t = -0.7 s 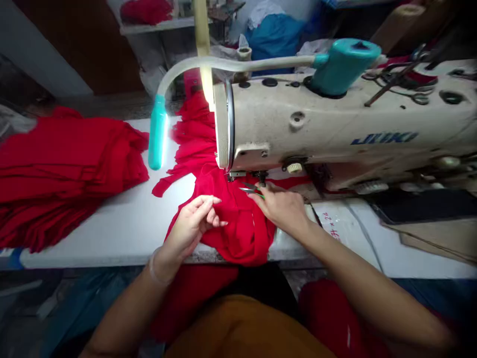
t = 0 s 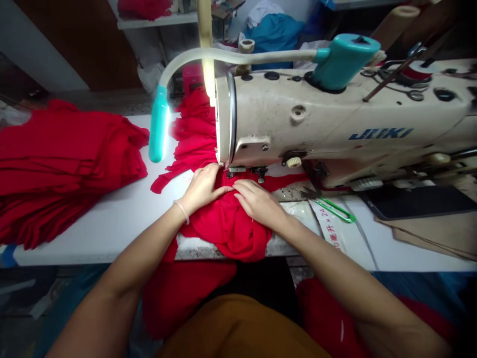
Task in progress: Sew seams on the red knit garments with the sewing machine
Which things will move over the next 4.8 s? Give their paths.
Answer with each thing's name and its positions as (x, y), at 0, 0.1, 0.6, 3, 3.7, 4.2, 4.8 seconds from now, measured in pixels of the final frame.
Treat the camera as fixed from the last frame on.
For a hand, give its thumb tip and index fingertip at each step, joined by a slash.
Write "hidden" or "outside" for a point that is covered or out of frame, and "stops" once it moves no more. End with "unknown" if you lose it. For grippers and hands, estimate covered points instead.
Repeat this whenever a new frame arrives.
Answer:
red knit garment: (231, 221) (230, 222) (228, 222) (215, 206) stops
metal bobbin case: hidden hidden hidden hidden hidden (232, 229) (211, 193)
left hand: (234, 188)/(225, 170) (233, 194)/(225, 171) (233, 198)/(225, 171) unknown
right hand: (239, 196)/(232, 192) (233, 199)/(229, 196) (235, 203)/(236, 180) (259, 211)/(255, 201) (259, 212)/(256, 201) (239, 207)/(222, 220) (271, 216)/(259, 220)

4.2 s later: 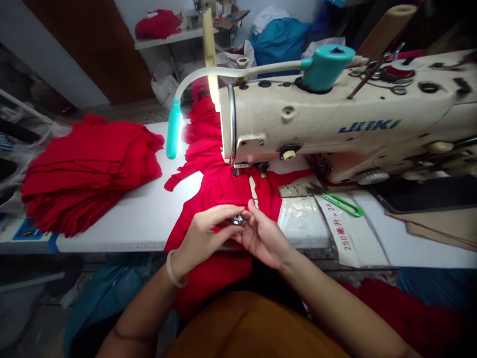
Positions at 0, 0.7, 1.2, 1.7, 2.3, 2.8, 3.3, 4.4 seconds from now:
green thread snips: (339, 203) (339, 203) (339, 203) (339, 203) (339, 203) (339, 203) hidden (270, 219)
metal bobbin case: (238, 220) (219, 189) stops
empty metal bobbin: hidden (269, 204) (396, 150) hidden hidden (408, 65) stops
bobbin of red thread: (399, 71) (399, 71) (429, 60) outside hidden hidden hidden hidden
left hand: (240, 229)/(245, 212) (262, 207)/(269, 196) (383, 163)/(394, 149) unknown
right hand: (244, 199)/(228, 210) (270, 203)/(262, 209) (403, 63)/(402, 66) unknown

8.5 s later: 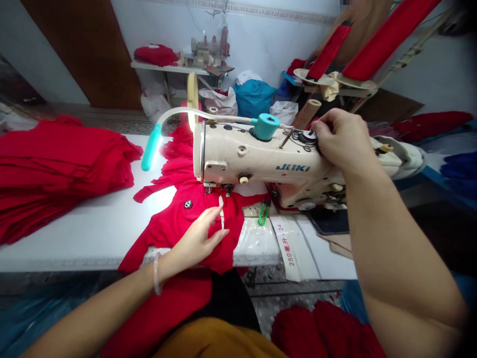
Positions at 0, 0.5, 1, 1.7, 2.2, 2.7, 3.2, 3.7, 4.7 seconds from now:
metal bobbin case: (188, 204) hidden hidden (201, 234) (199, 238) (198, 243) (195, 245) (191, 246) (138, 204)
bobbin of red thread: hidden hidden hidden (202, 233) (200, 237) (197, 240) (195, 244) (191, 246) (137, 204)
left hand: (226, 230)/(227, 208) (196, 211)/(201, 203) (185, 209)/(197, 205) (197, 232)/(204, 227) (195, 241)/(202, 234) (198, 246)/(202, 241) (197, 247)/(200, 241) (194, 247)/(200, 240) (145, 200)/(143, 201)
right hand: (314, 127)/(310, 129) (312, 126)/(309, 128) (251, 226)/(249, 239) (198, 241)/(201, 244) (204, 234)/(200, 239) (204, 234)/(201, 239) (206, 238)/(205, 243) (211, 244)/(207, 250) (238, 232)/(237, 225)

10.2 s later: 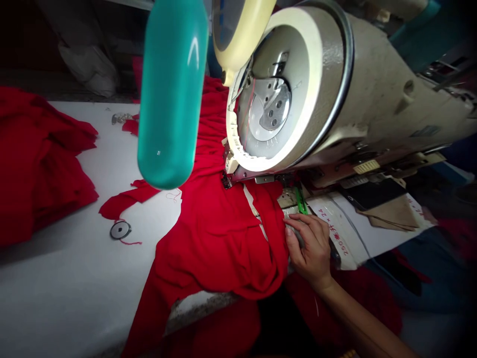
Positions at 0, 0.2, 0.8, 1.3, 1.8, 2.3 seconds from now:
metal bobbin case: (120, 230) (120, 230) (120, 230) (120, 230) (106, 229) (222, 301)
bobbin of red thread: (120, 230) (120, 230) (120, 230) (120, 230) (106, 229) (222, 301)
right hand: (289, 230)/(282, 220) (288, 230)/(283, 220) (288, 232)/(286, 224) (288, 234)/(287, 225) (290, 234)/(292, 226) (243, 304)/(230, 291)

